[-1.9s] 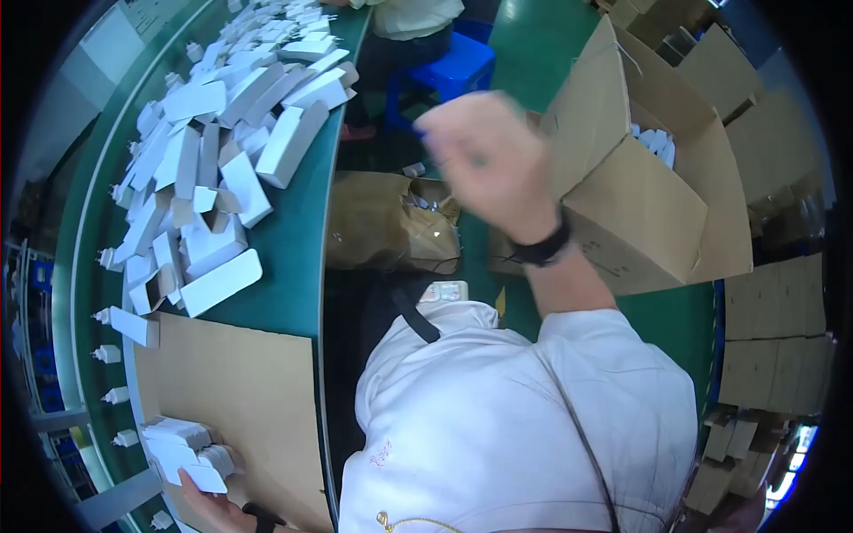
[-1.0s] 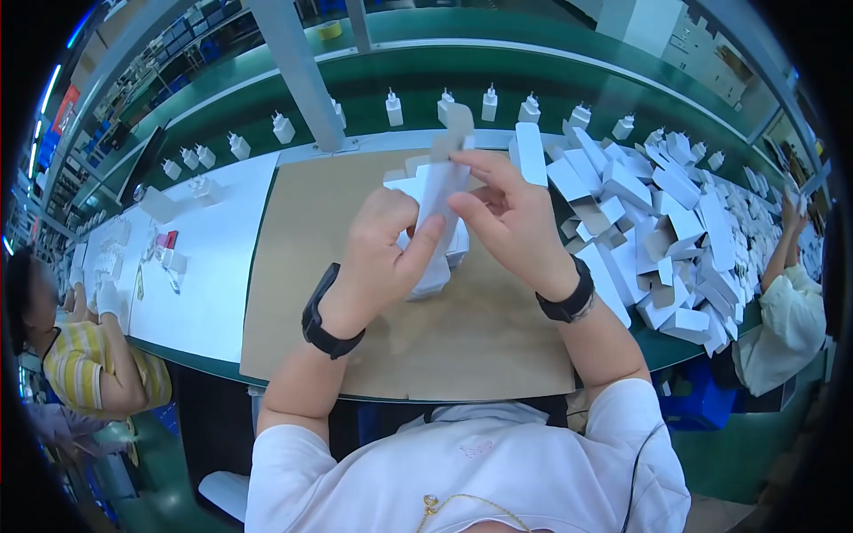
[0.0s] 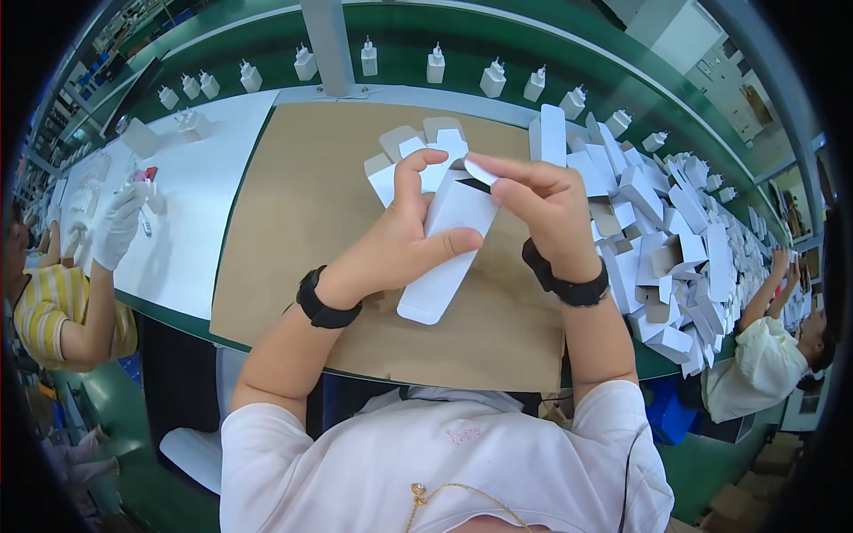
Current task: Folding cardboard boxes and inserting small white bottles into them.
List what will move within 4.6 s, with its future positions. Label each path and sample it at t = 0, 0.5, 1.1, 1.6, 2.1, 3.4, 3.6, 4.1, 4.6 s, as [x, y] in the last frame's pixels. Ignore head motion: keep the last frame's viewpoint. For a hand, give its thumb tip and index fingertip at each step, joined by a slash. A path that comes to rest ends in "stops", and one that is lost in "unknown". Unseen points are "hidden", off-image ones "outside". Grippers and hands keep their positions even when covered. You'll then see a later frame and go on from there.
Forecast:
white cardboard box: [385, 183] [385, 183] [419, 206] [454, 190] [448, 231] [426, 255] [430, 256] [692, 206] hidden
white cardboard box: hidden hidden hidden hidden [385, 175] [385, 175] [385, 175] [388, 168] [439, 172]
left hand: [476, 229]/[440, 159] [482, 222]/[445, 153] [407, 168]/[376, 132] [457, 216]/[448, 193] [476, 292]/[440, 181] [456, 255]/[421, 158] [460, 262]/[427, 163] [392, 175]/[352, 153] [439, 191]/[410, 177]
right hand: [498, 186]/[479, 163] [503, 203]/[485, 175] [609, 173]/[614, 140] [499, 171]/[490, 136] [467, 225]/[469, 210] [485, 199]/[460, 175] [481, 210]/[458, 189] [742, 179]/[749, 166] [459, 185]/[468, 124]

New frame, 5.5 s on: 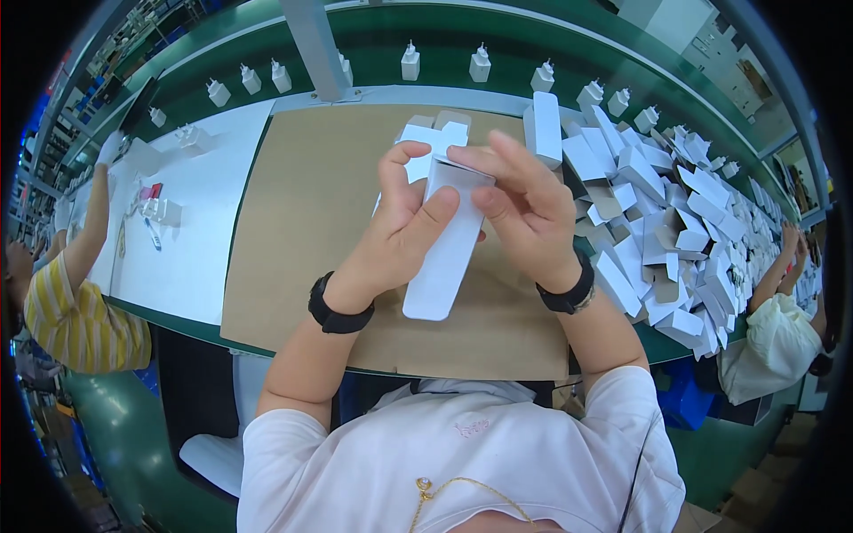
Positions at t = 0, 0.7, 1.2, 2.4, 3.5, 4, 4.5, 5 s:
white cardboard box: [418, 149] [418, 149] [416, 172] [446, 208] [515, 200] hidden hidden hidden
white cardboard box: hidden hidden hidden hidden [418, 172] [419, 161] [466, 189] [457, 228]
left hand: [452, 191]/[434, 148] [462, 211]/[429, 153] [416, 180]/[378, 165] [453, 177]/[434, 118] [427, 171]/[393, 127] [413, 173]/[385, 174] [488, 210]/[455, 154] [472, 201]/[441, 143]
right hand: [491, 188]/[472, 149] [485, 192]/[464, 179] [702, 124]/[708, 108] [491, 162]/[483, 125] [583, 141]/[577, 119] [533, 141]/[538, 96] [484, 184]/[501, 164] [486, 179]/[481, 148]

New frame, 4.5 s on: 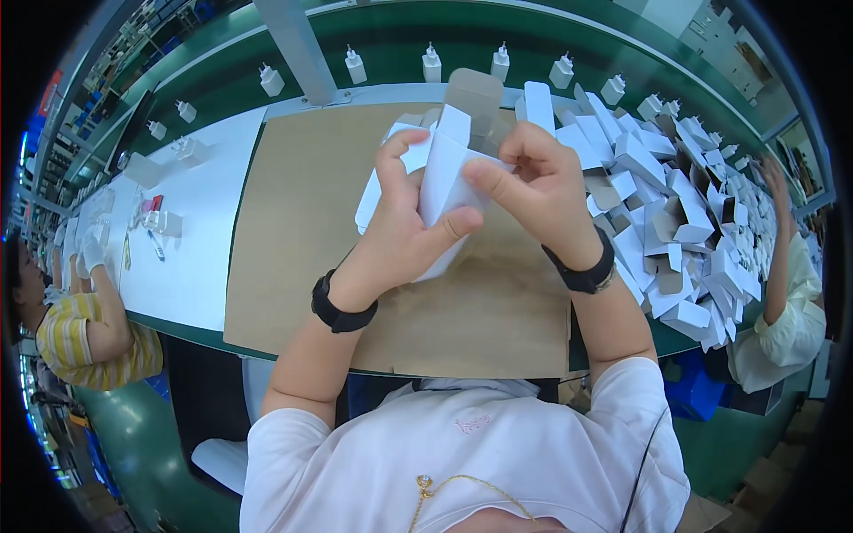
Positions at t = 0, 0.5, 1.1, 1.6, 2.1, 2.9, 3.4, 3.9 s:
white cardboard box: [453, 187] [445, 227] [437, 236] [431, 234] [708, 161] hidden hidden hidden
white cardboard box: [377, 187] [377, 187] [377, 187] [377, 187] [399, 176] [450, 165] [448, 211] [432, 232]
left hand: [475, 207]/[441, 150] [459, 198]/[426, 140] [465, 249]/[429, 155] [457, 235]/[423, 157] [412, 173]/[377, 171] [451, 197]/[433, 191] [472, 200]/[417, 121] [453, 202]/[409, 137]
right hand: [471, 179]/[489, 158] [472, 175]/[466, 143] [484, 185]/[461, 160] [467, 189]/[446, 170] [757, 142]/[768, 132] [462, 156]/[464, 115] [465, 176]/[470, 150] [479, 170]/[457, 134]

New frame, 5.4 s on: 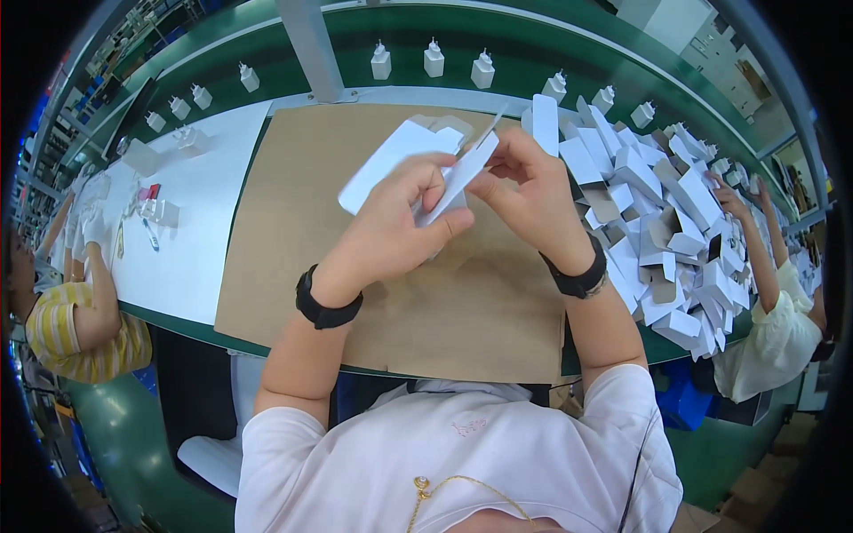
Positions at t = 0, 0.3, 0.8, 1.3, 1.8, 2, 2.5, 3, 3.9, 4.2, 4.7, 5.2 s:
white cardboard box: [460, 176] [445, 207] [442, 230] [443, 225] [689, 197] hidden hidden hidden hidden hidden hidden hidden
white cardboard box: [386, 163] [386, 163] [386, 163] [386, 163] [406, 153] [451, 143] [453, 207] [448, 217] [438, 226] [720, 189] hidden hidden
white cardboard box: hidden hidden hidden hidden hidden hidden [380, 175] [380, 175] [380, 175] [403, 164] [476, 161] [458, 216]
left hand: [458, 211]/[432, 195] [462, 193]/[428, 121] [460, 195]/[439, 147] [468, 209]/[438, 145] [406, 165]/[377, 160] [429, 168]/[405, 163] [478, 202]/[446, 167] [467, 188]/[444, 152] [474, 214]/[441, 149] [402, 171]/[371, 164] [475, 198]/[455, 191] [460, 202]/[438, 159]
right hand: [469, 174]/[475, 142] [482, 161]/[478, 133] [488, 174]/[479, 140] [489, 184]/[469, 161] [749, 148]/[752, 139] [525, 137]/[527, 105] [483, 172]/[495, 154] [480, 179]/[469, 167] [483, 197]/[466, 169] [765, 169]/[770, 157] [491, 150]/[512, 92] [456, 188]/[480, 176]

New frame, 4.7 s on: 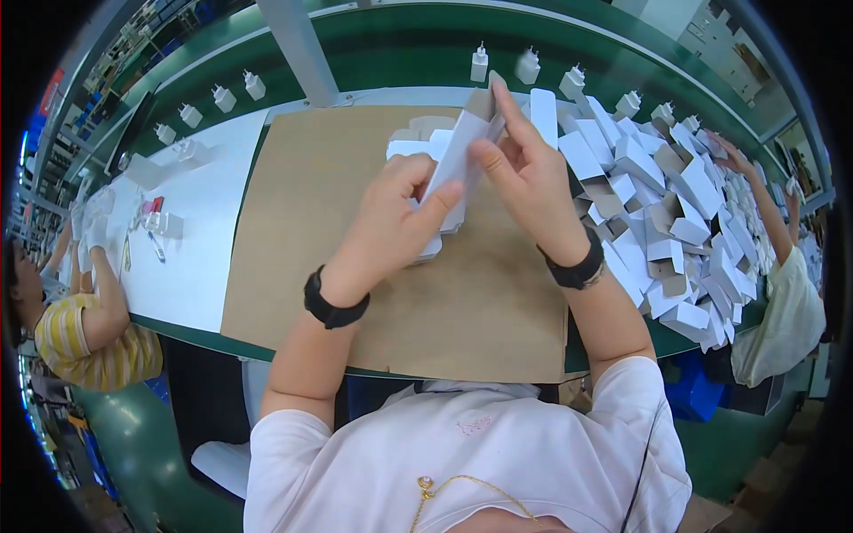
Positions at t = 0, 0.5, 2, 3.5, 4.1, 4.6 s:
white cardboard box: [461, 160] [446, 217] [661, 164] hidden hidden hidden
white cardboard box: hidden hidden [397, 183] [418, 231] [432, 232] [535, 183]
left hand: [463, 198]/[444, 191] [448, 203]/[425, 160] [382, 168]/[343, 143] [442, 192]/[427, 138] [448, 223]/[419, 147] [407, 161]/[355, 108]
right hand: [476, 148]/[495, 86] [441, 189]/[466, 175] [716, 122]/[708, 99] [453, 185]/[438, 171] [487, 169]/[459, 145] [607, 119]/[599, 102]

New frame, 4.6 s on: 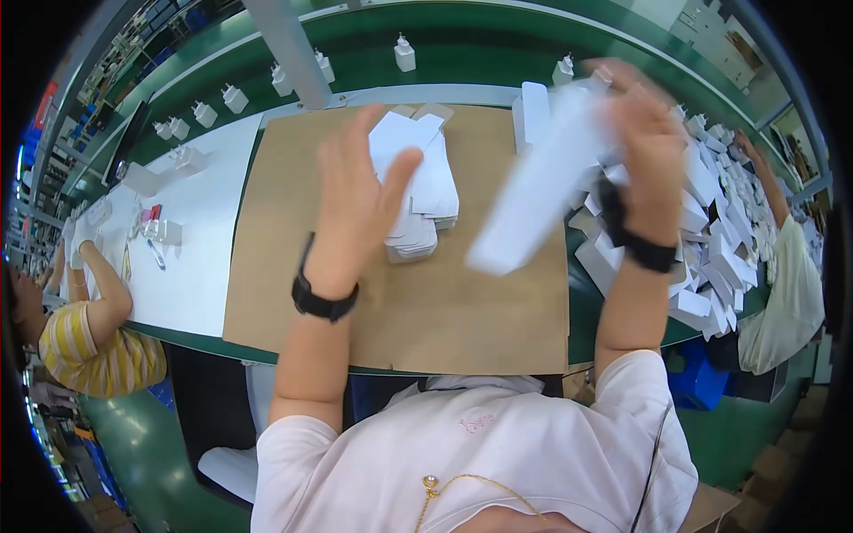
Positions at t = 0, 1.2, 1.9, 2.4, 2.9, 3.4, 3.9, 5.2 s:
white cardboard box: [397, 149] [435, 190] [424, 228] [419, 230] [716, 177] hidden hidden hidden
white cardboard box: hidden hidden [386, 145] [386, 145] [382, 179] [392, 158] [383, 205] [384, 233]
left hand: [419, 159]/[370, 110] [469, 220]/[408, 125] [422, 182]/[405, 145] [440, 205]/[403, 145] [389, 175]/[360, 176] [397, 195]/[377, 198] [382, 189]/[352, 119] [407, 207]/[372, 159]
right hand: [605, 119]/[598, 102] [455, 193]/[479, 181] [462, 173]/[441, 136] [454, 181]/[432, 161] [789, 164]/[795, 162] [400, 183]/[409, 129] [401, 166]/[398, 137] [423, 174]/[395, 154]

